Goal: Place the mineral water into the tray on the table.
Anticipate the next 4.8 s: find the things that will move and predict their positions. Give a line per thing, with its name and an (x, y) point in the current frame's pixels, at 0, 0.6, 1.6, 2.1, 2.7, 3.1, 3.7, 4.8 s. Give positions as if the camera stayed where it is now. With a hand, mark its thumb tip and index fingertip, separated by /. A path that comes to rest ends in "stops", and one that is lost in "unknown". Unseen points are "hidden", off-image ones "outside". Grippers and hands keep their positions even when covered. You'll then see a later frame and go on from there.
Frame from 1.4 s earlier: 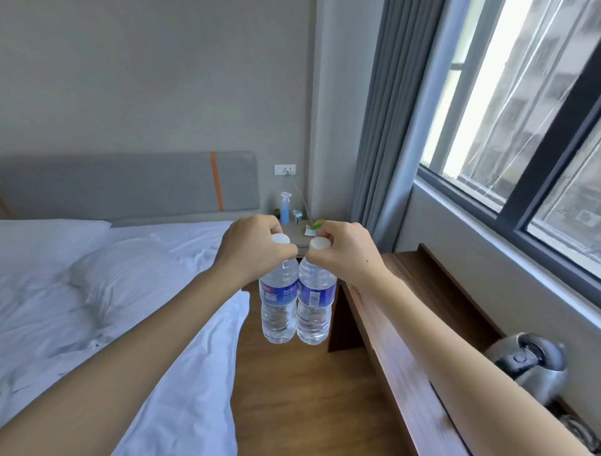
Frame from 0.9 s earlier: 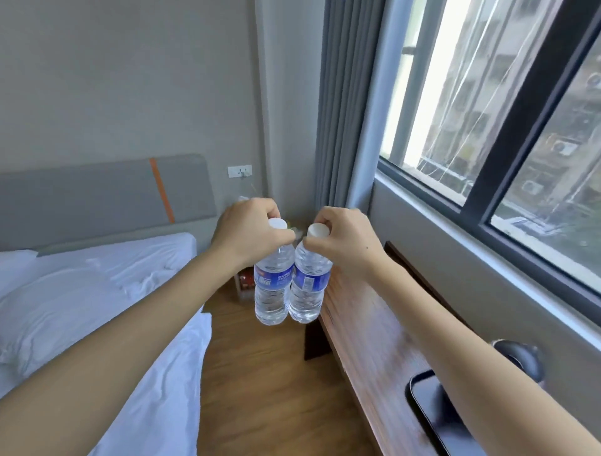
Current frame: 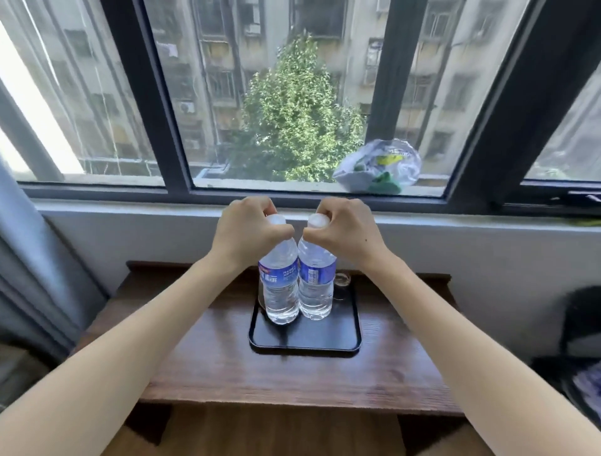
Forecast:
clear water bottle with blue label and white cap: (279, 273) (330, 280) (327, 349) (323, 350) (321, 344) (324, 303) (324, 293) (319, 296)
clear water bottle with blue label and white cap: (316, 270) (361, 282) (349, 353) (350, 351) (346, 347) (347, 305) (344, 295) (341, 297)
left hand: (290, 230)/(275, 227) (342, 247)/(328, 244) (329, 333)/(320, 329) (332, 356)/(321, 334) (330, 351)/(322, 331) (333, 310)/(323, 291) (333, 298)/(322, 282) (329, 303)/(317, 284)
right hand: (305, 231)/(320, 227) (355, 252)/(368, 248) (350, 338)/(357, 334) (341, 352)/(352, 336) (336, 352)/(349, 334) (338, 311)/(349, 295) (337, 301)/(344, 285) (334, 304)/(348, 284)

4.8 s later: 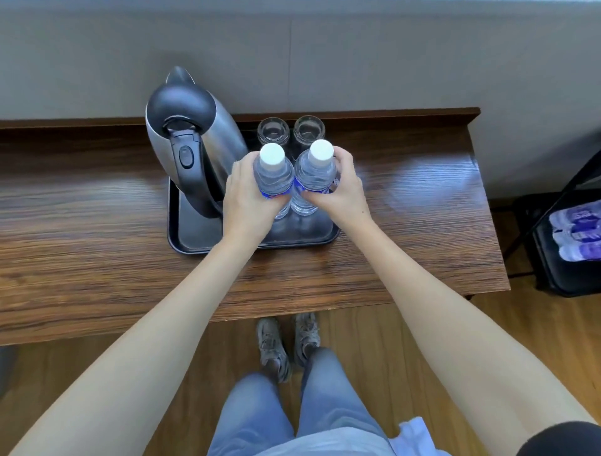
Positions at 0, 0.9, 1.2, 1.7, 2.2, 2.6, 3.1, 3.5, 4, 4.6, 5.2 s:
left hand: (291, 192)/(268, 157) (287, 201)/(265, 164) (291, 201)/(265, 168) (287, 205)/(265, 174) (291, 204)/(266, 172) (290, 203)/(267, 171) (291, 202)/(267, 169) (292, 201)/(266, 169) (294, 204)/(269, 169) (288, 206)/(269, 170) (290, 207)/(267, 174)
right hand: (301, 192)/(325, 151) (299, 194)/(322, 150) (293, 195)/(322, 157) (297, 199)/(317, 153) (300, 201)/(322, 150) (300, 204)/(327, 150) (299, 201)/(324, 157) (293, 203)/(325, 150) (298, 203)/(316, 160) (300, 204)/(316, 166) (297, 205)/(315, 168)

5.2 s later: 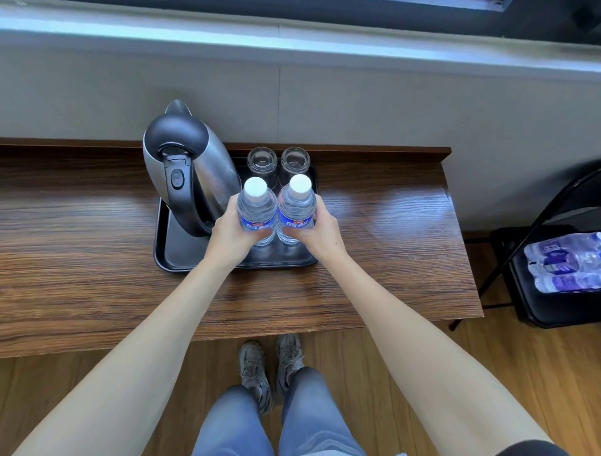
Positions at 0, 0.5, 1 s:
clear water bottle with blue label and white cap: (257, 211) (260, 228) (260, 233)
clear water bottle with blue label and white cap: (296, 208) (299, 226) (299, 231)
left hand: (273, 228)/(253, 196) (275, 246)/(257, 214) (277, 251)/(256, 216)
right hand: (279, 226)/(298, 193) (283, 245)/(301, 212) (281, 248)/(302, 215)

